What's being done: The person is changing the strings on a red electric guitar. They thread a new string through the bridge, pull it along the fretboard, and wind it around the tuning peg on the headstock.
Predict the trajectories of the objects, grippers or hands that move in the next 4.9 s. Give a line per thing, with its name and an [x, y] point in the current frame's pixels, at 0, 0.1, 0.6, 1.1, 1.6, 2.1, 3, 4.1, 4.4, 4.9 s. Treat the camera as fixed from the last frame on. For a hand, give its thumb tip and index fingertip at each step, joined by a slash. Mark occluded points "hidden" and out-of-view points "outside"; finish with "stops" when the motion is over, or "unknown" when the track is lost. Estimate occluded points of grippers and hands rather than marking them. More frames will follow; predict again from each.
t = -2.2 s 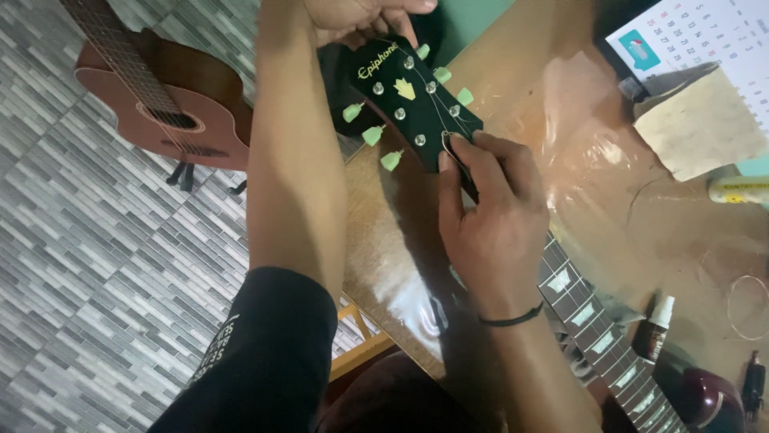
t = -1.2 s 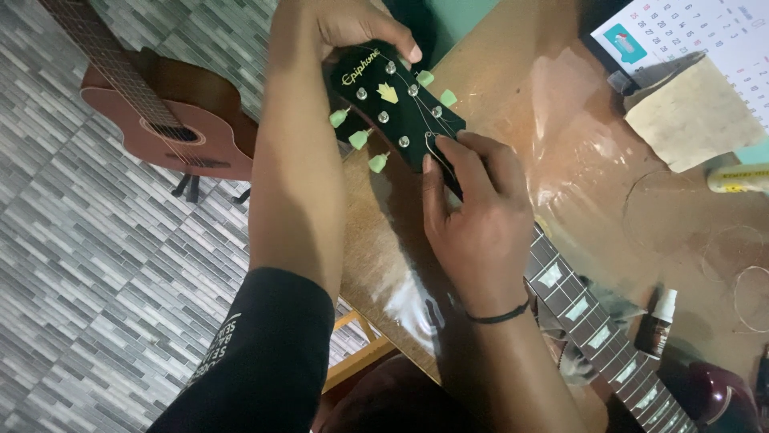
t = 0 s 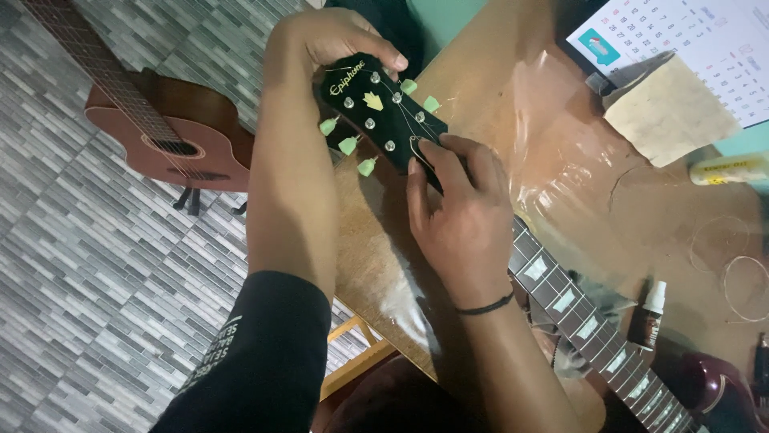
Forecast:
metal guitar string: [406, 118] [406, 118] [406, 121] [405, 122] [405, 122] [406, 122] [390, 86] stops
left hand: [402, 65]/[395, 75] [398, 64]/[394, 76] [402, 70]/[396, 80] [403, 72]/[395, 77] [407, 62]/[398, 79] [399, 66]/[398, 77] [406, 63]/[403, 71] [400, 63]/[386, 71] [410, 61]/[411, 78] [406, 72]/[392, 84]
right hand: [417, 162]/[424, 147] [416, 164]/[423, 148] [418, 162]/[425, 150] [431, 156]/[432, 158] [434, 159]/[434, 160] [429, 160]/[434, 157] [390, 107]/[381, 77] [389, 94]/[385, 88] stops

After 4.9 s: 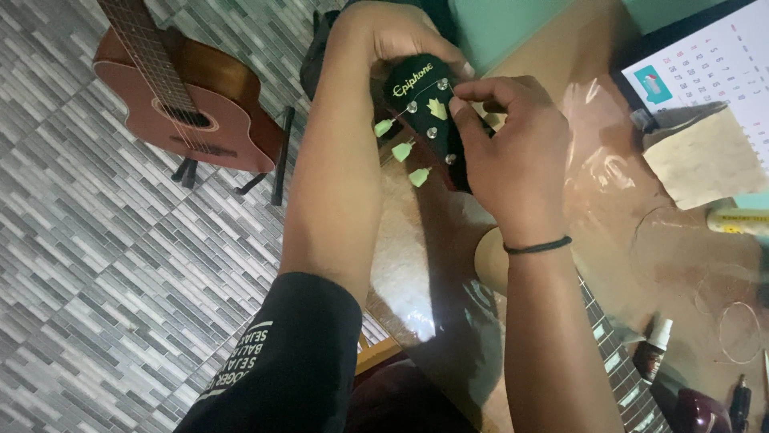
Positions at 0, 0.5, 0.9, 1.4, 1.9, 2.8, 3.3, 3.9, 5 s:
metal guitar string: [452, 91] [453, 92] [453, 92] [452, 91] [454, 90] [469, 136] [469, 136] [469, 136] [470, 144]
left hand: [471, 74]/[448, 84] [472, 70]/[465, 84] [472, 75]/[450, 82] [475, 75]/[458, 89] [470, 65]/[467, 75] [445, 72]/[421, 73] [465, 44]/[450, 62] [465, 46]/[423, 54] [460, 50]/[439, 38]
right hand: [462, 102]/[459, 93] [464, 102]/[457, 83] [464, 102]/[463, 94] [468, 102]/[463, 93] [467, 101]/[464, 91] [478, 78]/[464, 60] [465, 60]/[478, 86] [471, 55]/[502, 80] [466, 64]/[482, 84]

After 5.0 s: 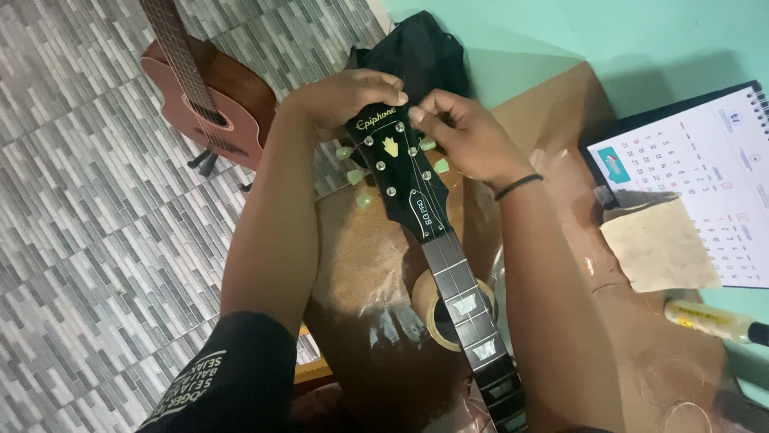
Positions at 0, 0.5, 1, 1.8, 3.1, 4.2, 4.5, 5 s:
metal guitar string: [418, 180] [420, 180] [418, 175] [405, 126] [461, 144] [434, 160] [510, 310] outside
left hand: [404, 98]/[404, 86] [405, 100]/[386, 108] [389, 123]/[400, 111] [383, 108]/[386, 100] [413, 123]/[411, 121] [408, 110]/[402, 128] [534, 293]/[500, 288] outside
right hand: [412, 111]/[425, 130] [414, 112]/[415, 129] [418, 111]/[421, 120] [403, 134]/[410, 145] [444, 161]/[468, 150] [454, 204]/[475, 195] [506, 361]/[544, 357] outside

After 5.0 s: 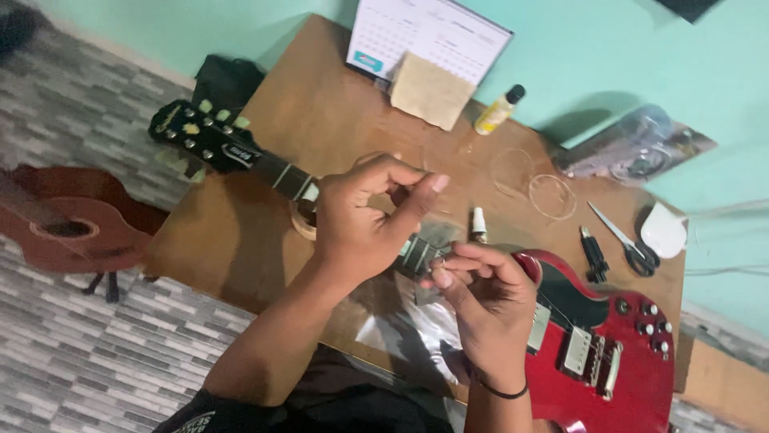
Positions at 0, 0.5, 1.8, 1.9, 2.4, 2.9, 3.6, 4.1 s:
metal guitar string: [437, 235] [435, 245] [631, 353] [618, 345] [541, 334] [531, 329] [552, 344] [452, 298]
left hand: [436, 183]/[426, 191] [403, 207]/[405, 219] [429, 173]/[425, 171] [420, 172]/[421, 168] [490, 222]/[491, 206] [449, 236]/[435, 285] [503, 340]/[497, 366] [495, 315]/[490, 361]
right hand: [437, 276]/[454, 251] [464, 248]/[487, 222] [621, 367]/[623, 369] [606, 362]/[606, 364] [547, 345]/[550, 344] [537, 343]/[539, 335] [611, 370]/[615, 364] [633, 401]/[640, 382]

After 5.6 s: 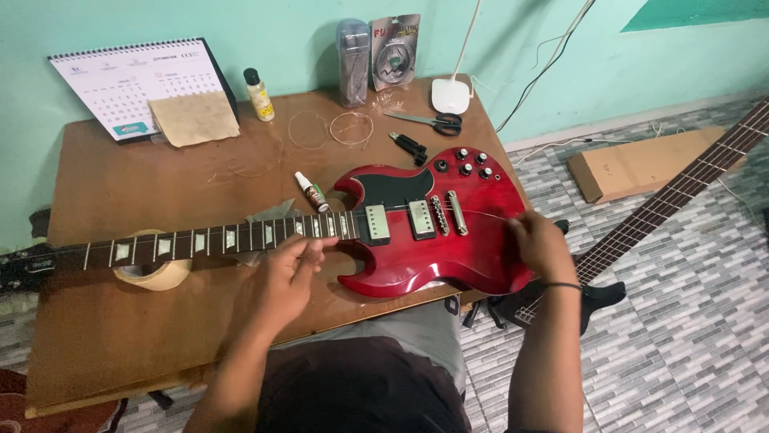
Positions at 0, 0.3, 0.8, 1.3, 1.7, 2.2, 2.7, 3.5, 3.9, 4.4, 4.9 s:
metal guitar string: [481, 214] [419, 201] [478, 218] [442, 204] [447, 207] [475, 213] [469, 212] [648, 340] [527, 377] [235, 310] [324, 255]
left hand: [313, 246]/[334, 246] [360, 237]/[369, 229] [368, 220]/[369, 212] [380, 179]/[380, 173] [413, 207]/[415, 201] [426, 206]/[425, 196] [436, 208]/[438, 201] [542, 388]/[531, 427] [426, 319]/[476, 342] [164, 204]/[192, 229] [320, 267]/[320, 284]
right hand: [505, 222]/[507, 225] [479, 215]/[480, 225] [496, 227]/[497, 232] [505, 229]/[506, 230] [480, 214]/[480, 224] [498, 225]/[497, 226] [485, 218]/[484, 216] [735, 296]/[734, 300] [643, 314]/[626, 313] [497, 258]/[500, 277] [327, 255]/[329, 255]

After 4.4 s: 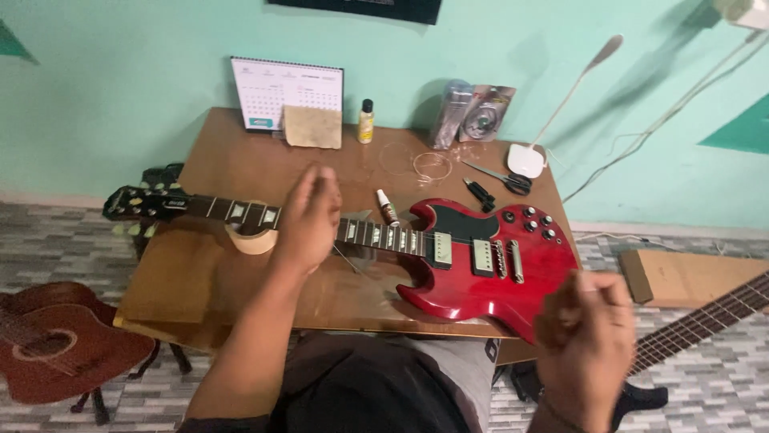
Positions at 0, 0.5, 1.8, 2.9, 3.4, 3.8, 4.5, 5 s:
metal guitar string: [354, 265] [430, 244] [450, 245] [440, 223] [430, 199] [443, 234] [430, 213] [441, 300]
left hand: [328, 171]/[333, 197] [424, 253]/[417, 268] [433, 264]/[432, 218] [396, 192]/[400, 199] [375, 178]/[378, 186] [403, 207]/[406, 215] [360, 182]/[361, 190] [405, 224]/[409, 232]
right hand: [584, 282]/[584, 298] [435, 244]/[436, 245] [470, 252]/[461, 261] [486, 258]/[478, 266] [506, 260]/[491, 266] [484, 250]/[480, 237] [516, 263]/[504, 270] [507, 253]/[503, 251]

